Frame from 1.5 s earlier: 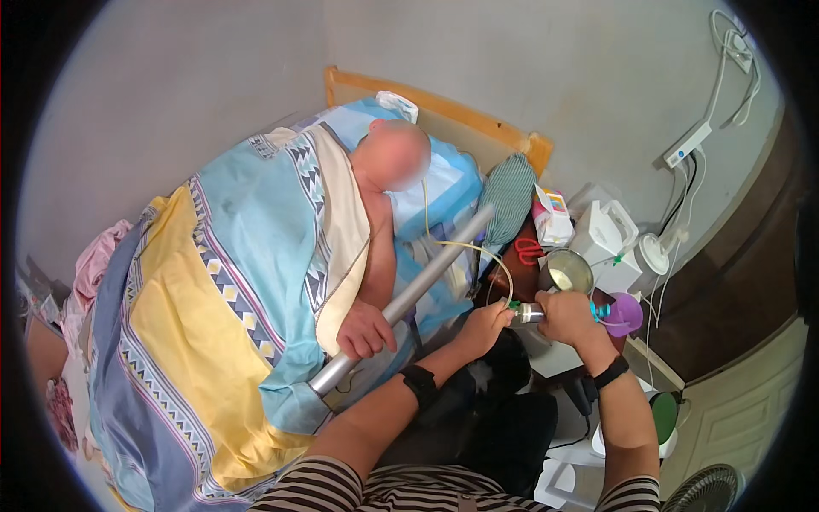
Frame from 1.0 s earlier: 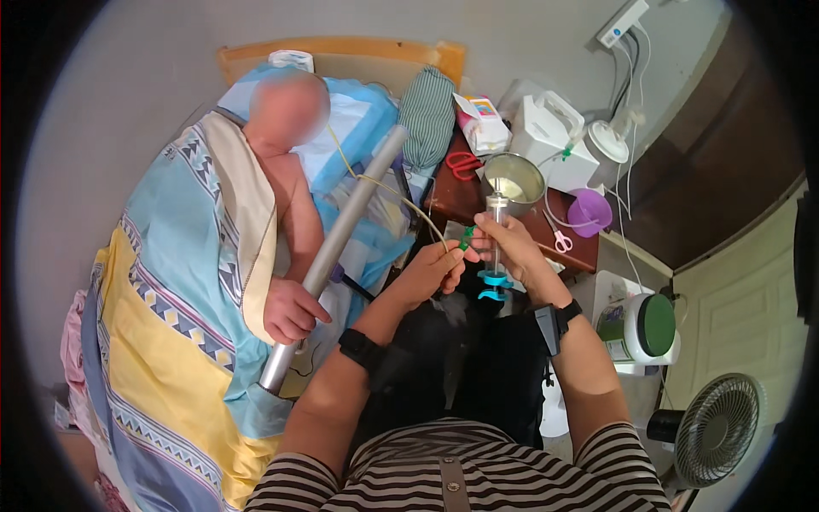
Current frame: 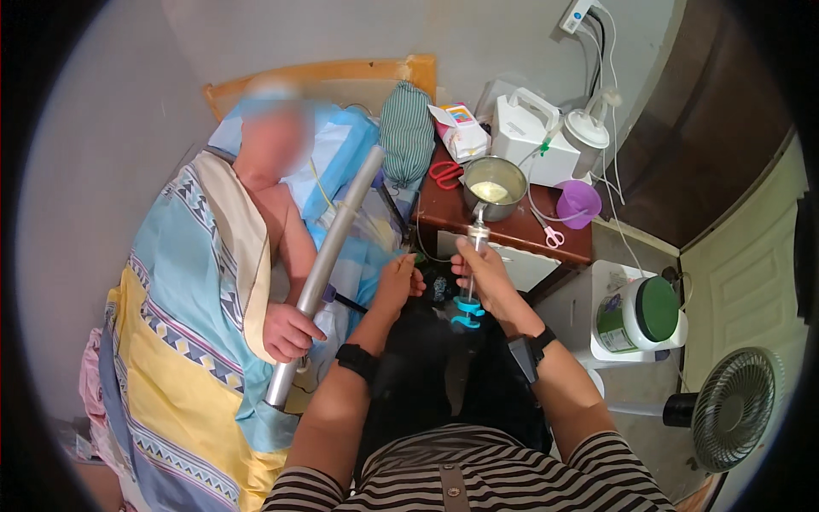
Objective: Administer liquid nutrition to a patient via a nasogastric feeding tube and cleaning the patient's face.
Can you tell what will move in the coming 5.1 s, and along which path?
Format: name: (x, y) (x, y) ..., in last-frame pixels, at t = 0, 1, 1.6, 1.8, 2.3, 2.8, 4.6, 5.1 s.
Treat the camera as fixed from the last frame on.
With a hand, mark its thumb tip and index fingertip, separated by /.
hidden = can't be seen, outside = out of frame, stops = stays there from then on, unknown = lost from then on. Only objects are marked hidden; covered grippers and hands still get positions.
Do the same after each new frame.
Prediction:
large feeding syringe with teal plunger: (473, 265) (529, 314) (542, 320) (549, 323) (534, 367) (527, 402) (496, 407) (498, 402)
steel cup with handle: (494, 188) (494, 188) (485, 211) (485, 251) (486, 350) (478, 379) (477, 369) (477, 369)
yellow feeding tube with green connector: (351, 215) (344, 257) stops
left hand: (413, 257)/(422, 260) (461, 221)/(453, 214) (449, 240)/(448, 256) (436, 270)/(430, 283) (449, 332)/(440, 334) (468, 343)/(456, 344) (515, 418)/(521, 404) (520, 409)/(519, 399)
right hand: (456, 243)/(457, 254) (520, 300)/(515, 301) (534, 305)/(528, 304) (543, 304)/(536, 299) (517, 356)/(516, 344) (505, 392)/(505, 392) (507, 425)/(513, 419) (520, 424)/(513, 414)

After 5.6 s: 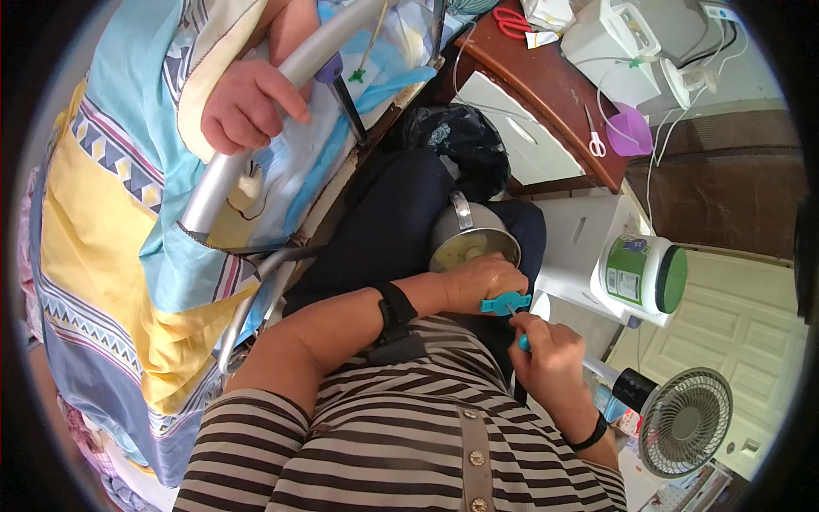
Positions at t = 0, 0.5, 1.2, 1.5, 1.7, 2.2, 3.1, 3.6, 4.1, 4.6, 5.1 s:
large feeding syringe with teal plunger: (493, 288) (488, 285) (484, 281) (484, 280) (484, 281) (493, 296) (503, 301) (541, 254) (556, 222) (534, 168) (493, 144)
steel cup with handle: (473, 244) (473, 244) (473, 244) (473, 244) (473, 244) (473, 244) (472, 251) (520, 100) (549, 51) (567, 58) (567, 58)
left hand: (511, 308)/(518, 294) (504, 303)/(511, 290) (503, 299)/(508, 287) (501, 300)/(507, 286) (502, 300)/(507, 286) (503, 313)/(514, 302) (461, 216)/(456, 202) (481, 73)/(460, 88) (512, 32)/(504, 48) (536, 167)/(535, 182) (502, 154)/(504, 154)
right hand: (524, 337)/(522, 322) (525, 342)/(524, 327) (539, 353)/(540, 336) (552, 362)/(552, 348) (557, 364)/(556, 351) (551, 282)/(511, 293) (517, 303)/(487, 290) (550, 270)/(522, 239) (566, 234)/(537, 205) (548, 173)/(540, 165) (662, 322)/(687, 318)

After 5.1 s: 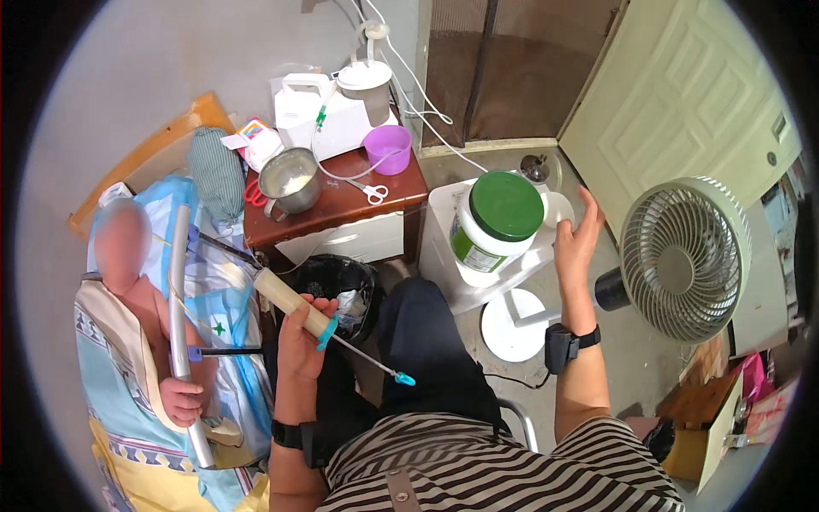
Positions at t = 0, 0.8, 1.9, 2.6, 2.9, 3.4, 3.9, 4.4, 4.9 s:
large feeding syringe with teal plunger: (293, 303) (305, 302) (329, 304) (322, 304) (282, 316) (270, 313) (278, 325) (228, 315) (273, 309)
white toilet paper roll: (557, 210) (568, 203) (381, 307) (380, 315) (355, 330) (352, 339) (390, 279) (378, 291) (591, 164)
white tissue sheet: hidden hidden hidden hidden hidden hidden (320, 368) (289, 348) (324, 334)
left hand: (301, 304)/(308, 298) (334, 306)/(332, 303) (361, 315)/(354, 302) (351, 311)/(347, 302) (315, 326)/(329, 280) (282, 324)/(319, 283) (300, 348)/(318, 343) (226, 320)/(245, 311) (282, 301)/(302, 320)
right hand: (567, 222)/(582, 189) (547, 234)/(623, 200) (366, 286)/(393, 241) (419, 273)/(377, 284) (384, 287)/(369, 294) (396, 279)/(359, 296) (396, 239)/(378, 252) (367, 273)/(387, 242) (564, 167)/(622, 155)

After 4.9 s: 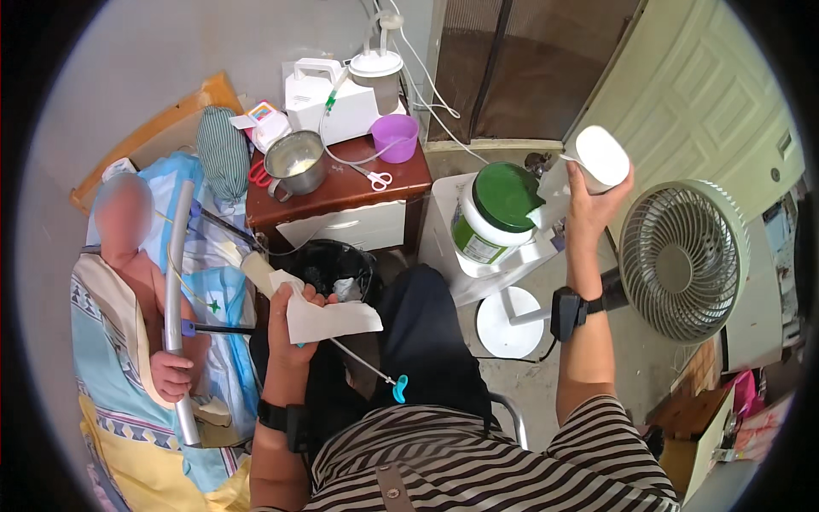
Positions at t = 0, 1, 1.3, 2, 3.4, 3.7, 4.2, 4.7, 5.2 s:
large feeding syringe with teal plunger: (271, 287) (293, 287) (295, 285) (342, 283) (365, 293) (381, 313) (365, 333) (355, 304) (345, 297)
white toilet paper roll: (596, 161) (554, 203) (560, 197) (551, 197) stops
white tissue sheet: (320, 315) (339, 314) (345, 305) (373, 304) (376, 279) (387, 260) (354, 298) (352, 261) (403, 227)
left hand: (281, 279)/(300, 299) (301, 284)/(326, 289) (315, 280)/(338, 274) (366, 288)/(365, 283) (388, 301)/(371, 284) (398, 332)/(398, 322) (383, 357)/(387, 351) (370, 308)/(354, 301) (363, 307)/(354, 302)
right hand: (570, 163)/(627, 156) (539, 208)/(573, 200) (548, 212)/(575, 200) (374, 295)/(362, 299) (367, 273)/(367, 260) (405, 227)/(374, 238) (374, 313)/(340, 280) (354, 266)/(352, 261) (406, 211)/(395, 199)

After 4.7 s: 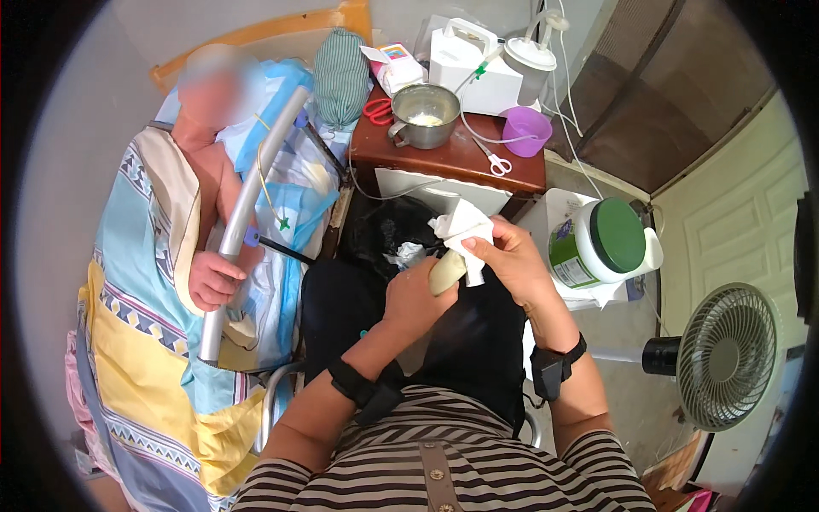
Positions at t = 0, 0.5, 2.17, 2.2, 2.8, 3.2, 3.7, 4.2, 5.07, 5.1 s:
large feeding syringe with teal plunger: (443, 275) (437, 265) (390, 226) (399, 225) (461, 215) (471, 213) (463, 213) (463, 215) (454, 220) (452, 221)
white tissue sheet: (466, 234) (526, 222) hidden hidden hidden hidden hidden hidden hidden hidden
left hand: (456, 285)/(442, 272) (453, 282)/(443, 273) (399, 233)/(400, 225) (411, 235)/(405, 226) (421, 236)/(450, 262) (426, 229)/(463, 239) (423, 232)/(457, 241) (420, 231)/(456, 243) (421, 235)/(424, 232) (419, 235)/(417, 227)
right hand: (467, 240)/(464, 233) (537, 208)/(528, 193) (419, 265)/(411, 245) (418, 265)/(413, 242) (479, 231)/(449, 238) (479, 233)/(458, 222) (474, 230)/(449, 233) (469, 234)/(447, 228) (467, 239)/(447, 244) (466, 241)/(447, 246)

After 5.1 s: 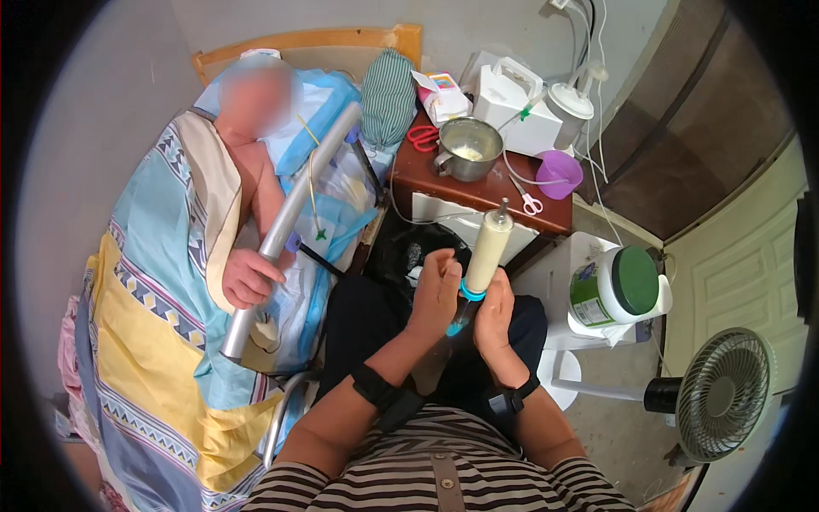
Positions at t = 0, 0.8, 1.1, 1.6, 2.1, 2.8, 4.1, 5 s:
large feeding syringe with teal plunger: (486, 253) (437, 278) (435, 281) (439, 283) (450, 285) (439, 282) (438, 282) (382, 262)
white toilet paper roll: (663, 296) (663, 296) (663, 296) (664, 300) (659, 305) (487, 283) (493, 296) (559, 279)
left hand: (457, 263)/(452, 255) (431, 270)/(450, 274) (432, 275)/(445, 270) (444, 277)/(458, 275) (457, 286)/(466, 281) (463, 286)/(460, 274) (463, 303)/(461, 283) (403, 266)/(404, 253)
right hand: (497, 273)/(478, 276) (524, 306)/(516, 302) (671, 321)/(681, 314) (652, 296)/(676, 296) (668, 334)/(707, 319) (492, 318)/(515, 277) (529, 294)/(496, 278) (550, 290)/(583, 268)

